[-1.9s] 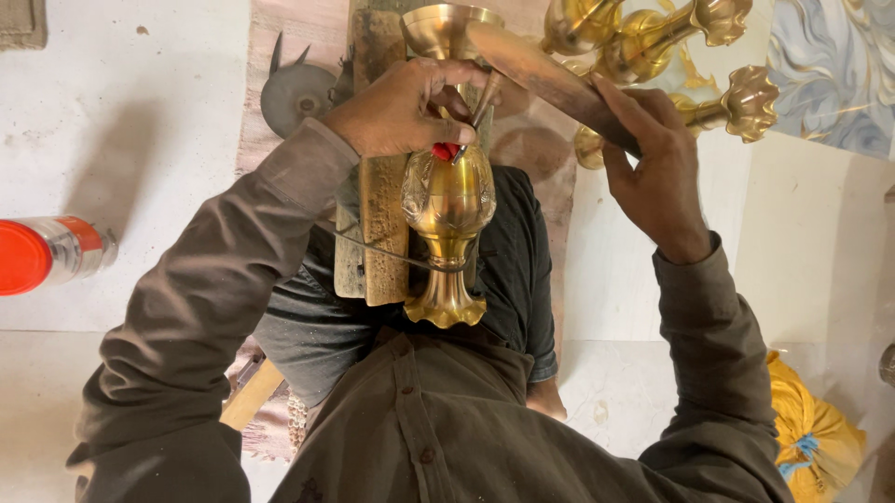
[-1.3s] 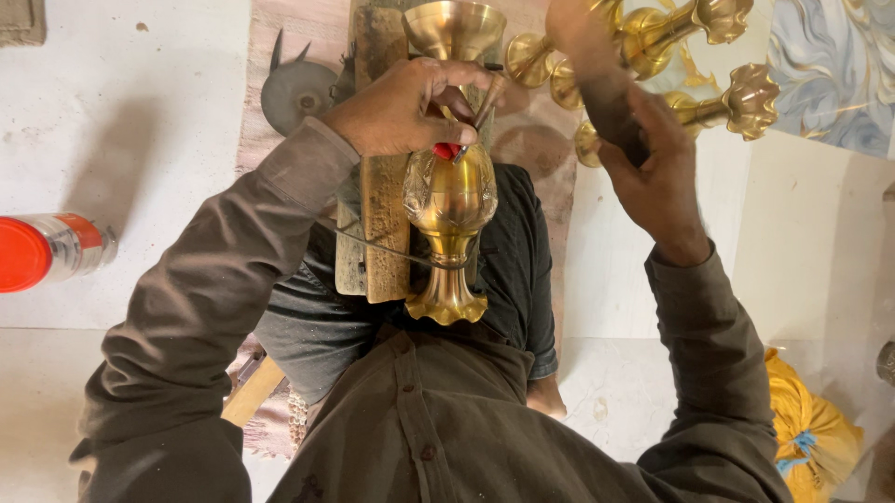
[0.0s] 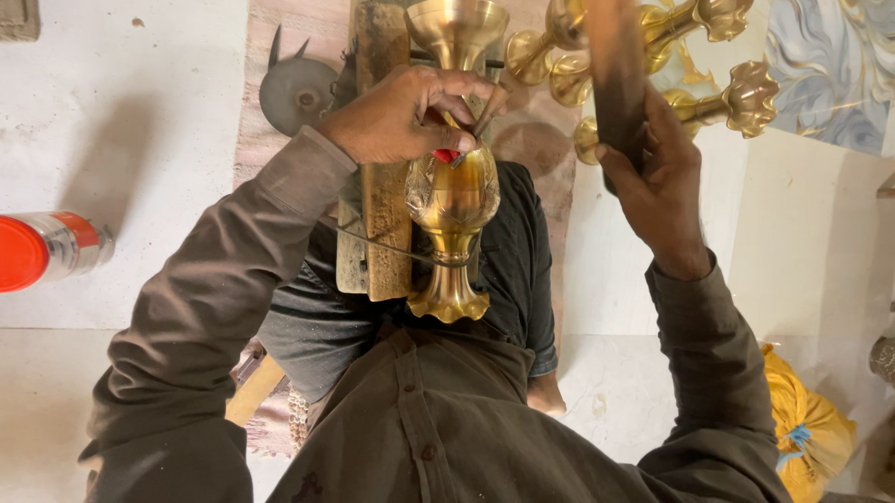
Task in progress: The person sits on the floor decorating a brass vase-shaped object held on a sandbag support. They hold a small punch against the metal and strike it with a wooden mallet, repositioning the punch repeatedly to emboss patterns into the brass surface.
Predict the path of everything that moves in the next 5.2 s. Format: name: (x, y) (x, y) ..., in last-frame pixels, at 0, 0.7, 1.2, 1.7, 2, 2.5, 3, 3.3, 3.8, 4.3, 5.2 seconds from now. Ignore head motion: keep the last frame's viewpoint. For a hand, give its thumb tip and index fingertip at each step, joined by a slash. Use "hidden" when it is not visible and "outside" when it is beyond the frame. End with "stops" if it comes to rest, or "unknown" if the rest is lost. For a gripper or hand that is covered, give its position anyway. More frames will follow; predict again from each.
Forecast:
flat wooden mallet: (618, 81) (624, 77) (597, 86) (547, 103) (559, 101) (571, 94) (603, 85) (616, 82) (606, 84) (587, 84) (547, 144)
small metal punch: (484, 116) (483, 120) (483, 125) (481, 130) (477, 134) (473, 138) (472, 140) (471, 141) (469, 141) (462, 142) (450, 85)
left hand: (469, 145)/(494, 85) (466, 146)/(492, 91) (466, 153)/(493, 99) (460, 156)/(488, 103) (457, 156)/(489, 103) (451, 155)/(482, 107) (451, 161)/(482, 114) (453, 165)/(484, 116) (450, 166)/(476, 122) (443, 167)/(473, 123) (451, 111)/(445, 59)
right hand: (609, 150)/(625, 84) (616, 155)/(630, 94) (612, 157)/(612, 95) (613, 155)/(616, 99) (614, 161)/(623, 95) (619, 153)/(628, 83) (614, 151)/(633, 81) (614, 157)/(607, 103) (618, 156)/(609, 103) (618, 157)/(608, 107) (615, 174)/(592, 127)

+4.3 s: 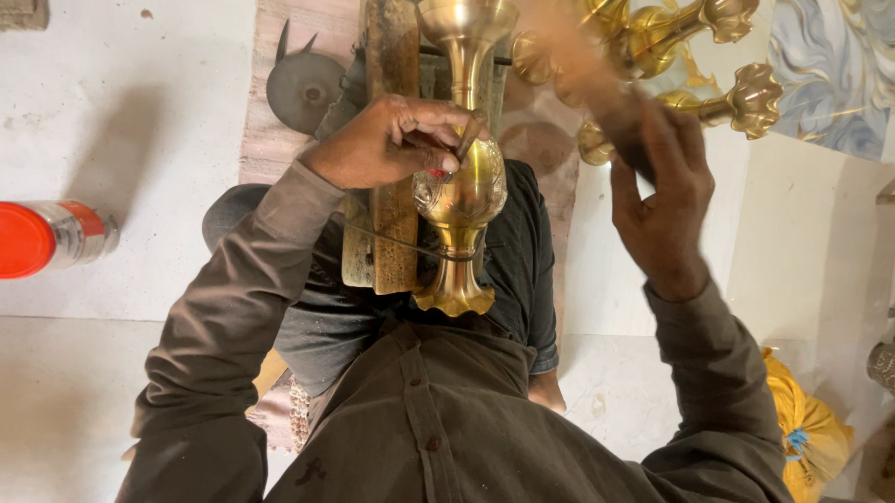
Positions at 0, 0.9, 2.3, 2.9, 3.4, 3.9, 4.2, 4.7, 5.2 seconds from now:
flat wooden mallet: (593, 84) (552, 144) (549, 18) (501, 22) (568, 17) (525, 21) (506, 24) (508, 18) (578, 23)
small metal punch: (467, 140) (456, 83) (442, 79) (439, 77) (443, 80) stops
left hand: (447, 165)/(478, 121) (457, 109)/(452, 58) (441, 111)/(431, 48) (443, 107)/(430, 50) (443, 110)/(434, 47) (444, 109)/(428, 51) (444, 110)/(428, 54) stops
right hand: (622, 157)/(614, 107) (619, 175)/(596, 128) (573, 59)/(561, 12) (569, 53)/outside (569, 45)/outside (581, 57)/(555, 2) (585, 55)/(560, 4) (596, 48)/outside (587, 45)/(581, 10)

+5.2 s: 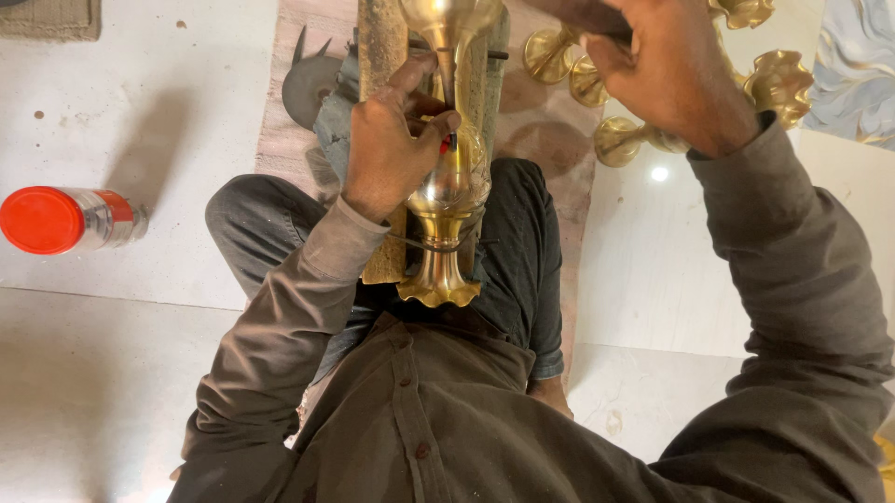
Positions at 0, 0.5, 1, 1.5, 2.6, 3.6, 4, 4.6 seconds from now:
flat wooden mallet: (580, 14) (503, 22) (571, 18) (581, 28) (578, 34) (497, 43) (583, 41) (537, 111)
small metal punch: (447, 84) (447, 87) (447, 88) (448, 93) (445, 100) (447, 106) (450, 110) (389, 72)
left hand: (450, 115)/(434, 60) (453, 117)/(439, 60) (454, 118)/(437, 62) (454, 126)/(440, 69) (451, 132)/(433, 76) (449, 141)/(436, 85) (452, 142)/(438, 86) (404, 100)/(373, 47)
right hand: (592, 37)/outside (584, 45)/(554, 1) (590, 47)/outside (597, 57)/(573, 12) (595, 65)/(577, 3) (612, 63)/(566, 21) (605, 65)/(579, 10) (591, 145)/(572, 101)

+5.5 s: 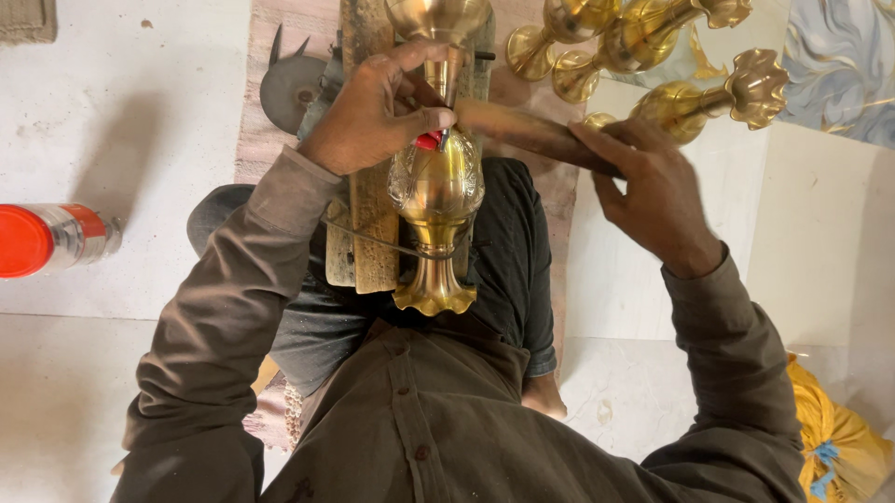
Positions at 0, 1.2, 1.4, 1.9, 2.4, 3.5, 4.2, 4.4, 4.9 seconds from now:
flat wooden mallet: (537, 136) (598, 83) (591, 74) (596, 82) (547, 93) (601, 94) (558, 105) (608, 92) (543, 107)
small metal punch: (450, 87) (475, 96) (475, 97) (478, 102) (480, 102) (482, 109) (481, 115) stops
left hand: (447, 122)/(452, 50) (460, 125)/(484, 62) (460, 127)/(486, 67) (460, 133)/(488, 72) (463, 134)/(488, 76) (462, 141)/(487, 81) (463, 145)/(490, 88) (462, 145)/(490, 89) (461, 146)/(488, 95)
right hand: (599, 167)/(580, 122) (598, 137)/(612, 72) (587, 145)/(605, 72) (592, 155)/(599, 89) (590, 152)/(606, 85) (590, 162)/(602, 97) (590, 165)/(607, 102) stops

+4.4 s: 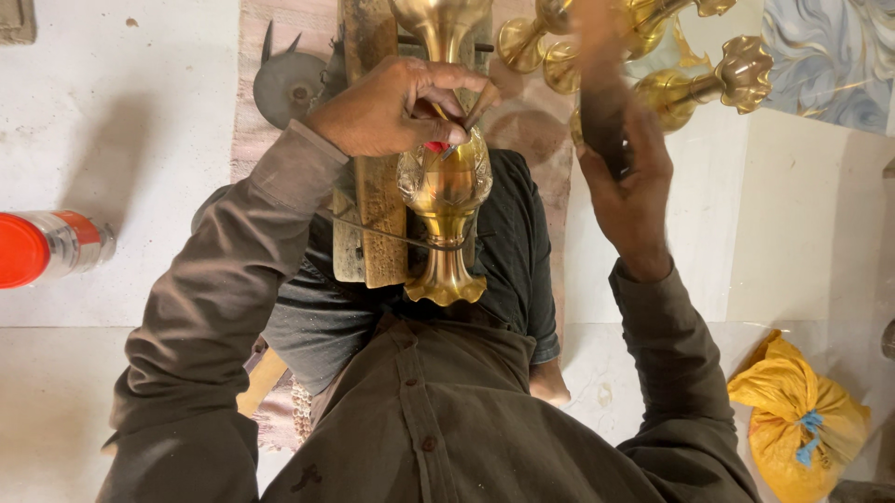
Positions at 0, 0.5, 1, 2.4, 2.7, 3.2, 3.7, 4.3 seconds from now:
flat wooden mallet: (601, 81) (538, 97) (536, 94) (530, 101) (521, 99) (591, 74) (520, 118) (553, 51)
small metal punch: (477, 108) (475, 113) (473, 117) (465, 123) (458, 124) (443, 112) (440, 80) (440, 78)
left hand: (458, 137)/(485, 81) (458, 139)/(483, 87) (453, 142)/(482, 92) (444, 151)/(475, 100) (440, 153)/(470, 105) (432, 141)/(448, 97) (449, 113)/(444, 61) (442, 110)/(431, 49)
right hand: (586, 154)/(596, 95) (587, 157)/(599, 93) (591, 153)/(599, 98) (585, 152)/(593, 94) (589, 151)/(587, 92) (588, 136)/(628, 78) (573, 151)/(559, 102) (635, 92)/(611, 43)

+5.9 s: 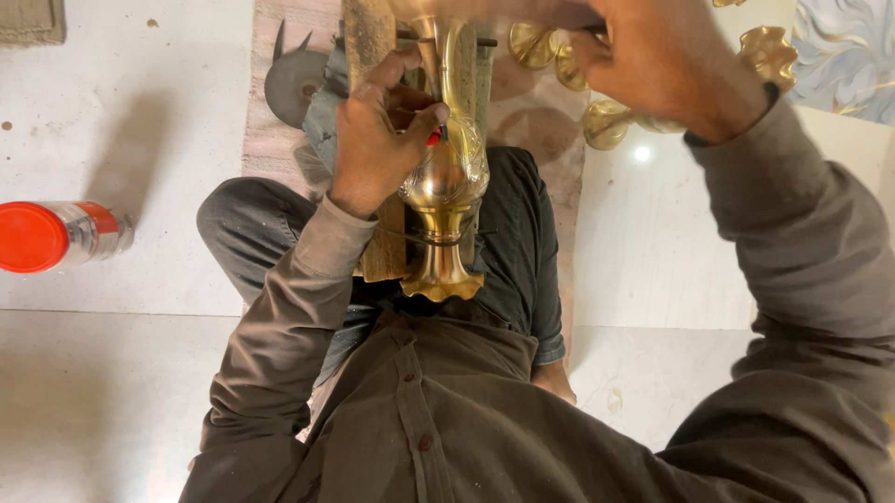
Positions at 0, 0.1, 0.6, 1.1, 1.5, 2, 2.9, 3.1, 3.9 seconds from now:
flat wooden mallet: (496, 10) (481, 13) (544, 4) (569, 7) (474, 10) (563, 10) (466, 16) (475, 36) (571, 19)
small metal punch: (432, 77) (433, 78) (429, 78) (427, 80) (426, 81) (428, 84) (432, 91) stops
left hand: (439, 106)/(418, 55) (440, 107)/(421, 55) (441, 110)/(423, 62) (442, 109)/(423, 64) (440, 112)/(422, 66) (439, 115)/(421, 66) (438, 125)/(421, 71) (438, 128)/(420, 72) (441, 129)/(423, 80)
right hand: (577, 39)/outside (580, 40)/outside (574, 36)/(567, 6) (587, 36)/(569, 12) (580, 29)/(565, 3) (589, 32)/(560, 6) (605, 38)/(545, 9) (604, 44)/(555, 25) (611, 46)/(549, 12)

